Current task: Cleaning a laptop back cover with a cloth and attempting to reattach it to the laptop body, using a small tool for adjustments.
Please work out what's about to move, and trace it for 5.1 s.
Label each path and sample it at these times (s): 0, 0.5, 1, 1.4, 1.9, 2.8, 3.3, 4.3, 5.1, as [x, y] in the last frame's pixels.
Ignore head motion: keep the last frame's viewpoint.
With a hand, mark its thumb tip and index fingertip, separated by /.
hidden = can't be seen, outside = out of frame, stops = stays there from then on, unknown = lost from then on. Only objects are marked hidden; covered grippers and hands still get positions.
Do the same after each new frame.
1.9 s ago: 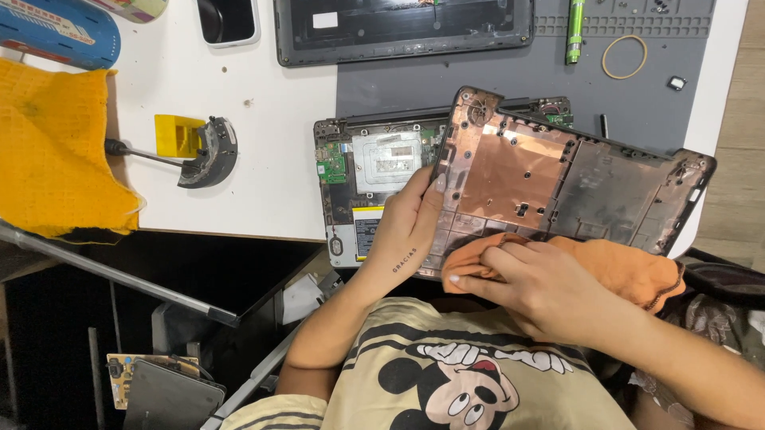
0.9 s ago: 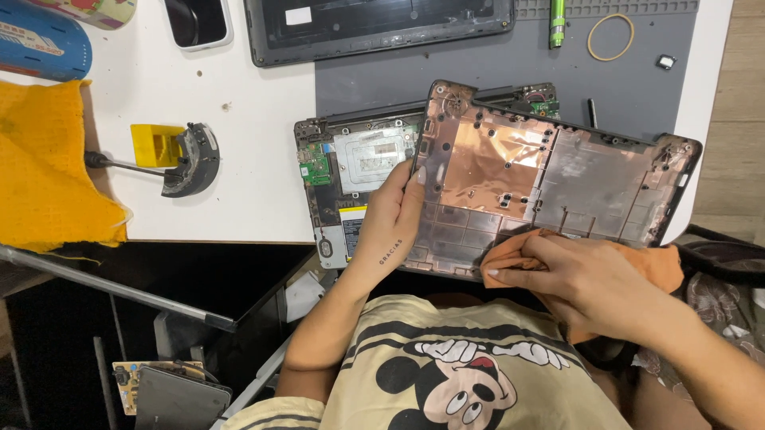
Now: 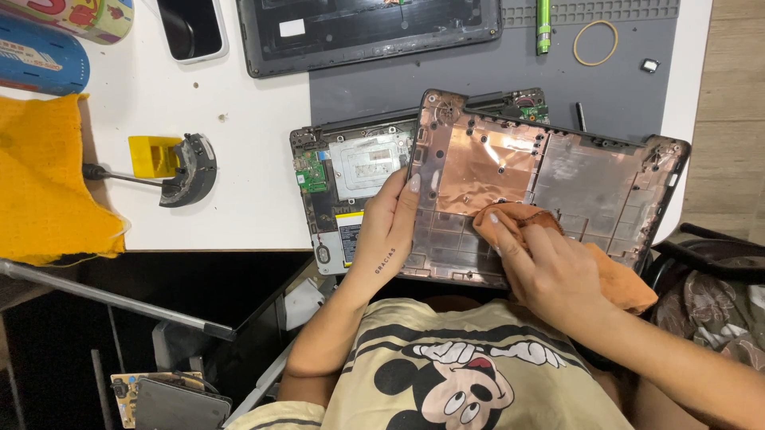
copper-lined laptop back cover: [538, 201] [544, 212] [544, 211] [542, 216] [540, 215] [545, 225] [548, 226] [551, 223] [545, 229]
light orange cleaning cloth: [564, 251] [527, 235] [555, 241] [525, 231] [546, 242] [558, 249] [571, 248] [545, 244] [541, 252]
left hand: [409, 185]/[427, 171] [410, 194]/[426, 178] [415, 191]/[432, 177] [414, 197]/[428, 186] [414, 197]/[429, 183] [419, 201]/[432, 180] [423, 207]/[434, 187] [424, 196]/[437, 173] [421, 199]/[434, 176]
right hand: [504, 245]/[492, 217] [450, 218]/[444, 188] [494, 209]/[490, 181] [451, 200]/[449, 169] [490, 197]/[475, 173] [512, 219]/[497, 194] [533, 212]/[535, 178] [545, 259]/[513, 242] [490, 241]/[463, 219]

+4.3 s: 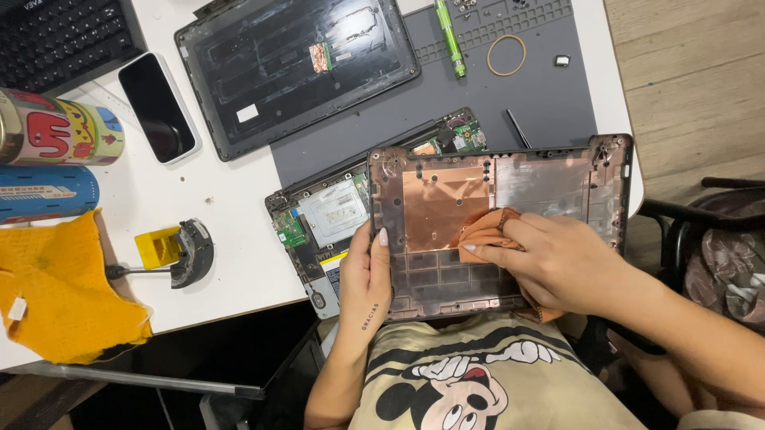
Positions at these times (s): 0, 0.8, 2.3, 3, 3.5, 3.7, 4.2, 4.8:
copper-lined laptop back cover: [500, 231] [493, 237] [492, 226] [491, 229] [490, 220] [486, 220] [483, 222] [481, 224]
light orange cleaning cloth: [508, 248] [498, 258] [532, 269] [548, 287] [540, 269] [546, 263] [548, 245] [547, 241]
left hand: [378, 233]/[389, 208] [375, 236]/[386, 212] [374, 228]/[386, 205] [376, 226]/[386, 204] [377, 226]/[388, 210] [375, 226]/[386, 213] [372, 238]/[376, 215] [371, 243]/[376, 220]
right hand: [511, 263]/[479, 253] [449, 259]/[423, 244] [528, 278]/[489, 258] [538, 298]/[506, 282] [508, 260]/[474, 250] [546, 248]/[509, 235] [499, 209]/[490, 181] [497, 200]/[486, 166]

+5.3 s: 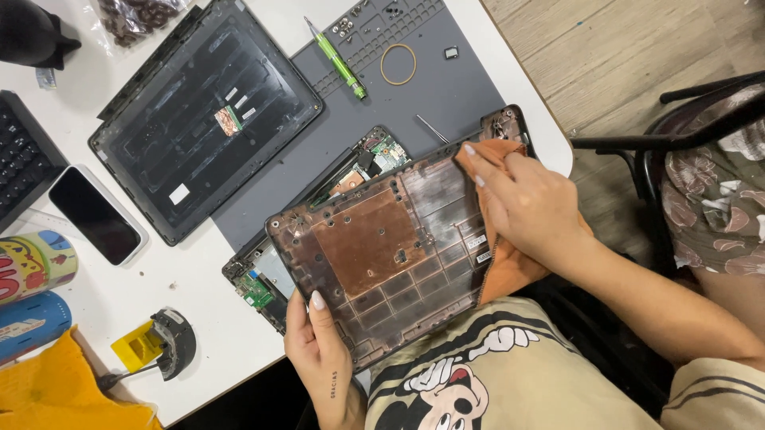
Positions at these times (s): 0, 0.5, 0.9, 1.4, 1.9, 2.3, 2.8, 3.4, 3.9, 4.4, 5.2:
copper-lined laptop back cover: [412, 239] [407, 243] [405, 246] [411, 245] [410, 254] [414, 258] [421, 258] [421, 255] [419, 256] [415, 251] [423, 249]
light orange cleaning cloth: [512, 227] [504, 233] [519, 224] [513, 249] [521, 223] [519, 229] [577, 233] [548, 193] [544, 256] [536, 200] [550, 266]
left hand: [314, 298]/[315, 269] [310, 303]/[309, 274] [312, 299]/[320, 283] [320, 307]/[322, 305] [327, 322]/[319, 293] [328, 314]/[318, 290] [332, 303]/[322, 275] [335, 303]/[324, 277] [335, 303]/[325, 277] [334, 305]/[320, 280] [339, 296]/[325, 272]
right hand: [488, 173]/[467, 150] [486, 199]/[460, 177] [518, 176]/[497, 150] [506, 224]/[480, 202] [525, 155]/[524, 117] [523, 193]/[512, 160] [581, 195]/[532, 191] [539, 200]/[537, 162] [558, 236]/[522, 211] [528, 202]/[532, 159] [563, 256]/[544, 214]

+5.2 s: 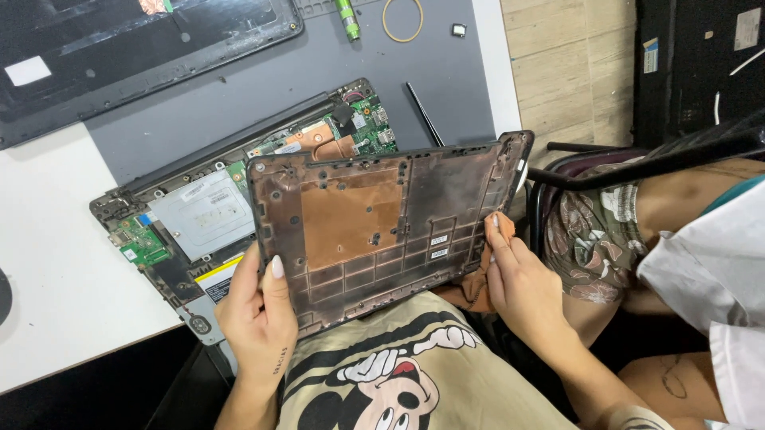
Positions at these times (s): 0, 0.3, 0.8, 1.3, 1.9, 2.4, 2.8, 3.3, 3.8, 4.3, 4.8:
copper-lined laptop back cover: [386, 232] [378, 229] [401, 190] [379, 171] [370, 161] [368, 156] [365, 158] [363, 160] [366, 155] [367, 163] [366, 168]
light orange cleaning cloth: [484, 269] [496, 272] [479, 199] [484, 193] [483, 204] [497, 200] [470, 197] [482, 213] [471, 219] [486, 224] [487, 207]
left hand: [277, 268]/[262, 236] [266, 277]/[253, 244] [289, 284]/[268, 249] [268, 288]/[270, 294] [266, 283]/[237, 250] [258, 284]/[236, 257] [252, 282]/[244, 266] [246, 284]/[232, 258] [244, 287]/[232, 262] [244, 291]/[222, 262] [244, 292]/[232, 275]
right hand: [497, 262]/[490, 220] [524, 253]/[506, 221] [475, 212]/[479, 179] [488, 204]/[486, 166] [500, 187]/[499, 153] [509, 207]/[509, 179] [481, 201]/[461, 175] [513, 188]/[518, 155] [497, 205]/[477, 179] [512, 206]/[492, 177] [507, 197]/[487, 173]

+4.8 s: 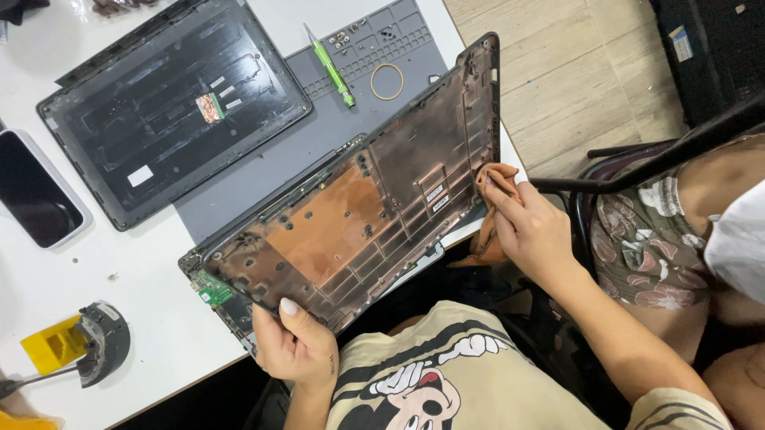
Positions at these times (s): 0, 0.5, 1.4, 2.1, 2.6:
copper-lined laptop back cover: [368, 197] [372, 198] [365, 197] [345, 213] [367, 207]
light orange cleaning cloth: [490, 215] [492, 210] [485, 226] [511, 264] [385, 302]
left hand: [282, 305]/[274, 295] [284, 306]/[273, 291] [280, 292]/[259, 279] [251, 290]/[242, 257] [266, 286]/[264, 254]
right hand: [508, 204]/[482, 185] [507, 197]/[491, 167] [494, 215]/[488, 180] [523, 235]/[498, 221] [412, 318]/[374, 304]

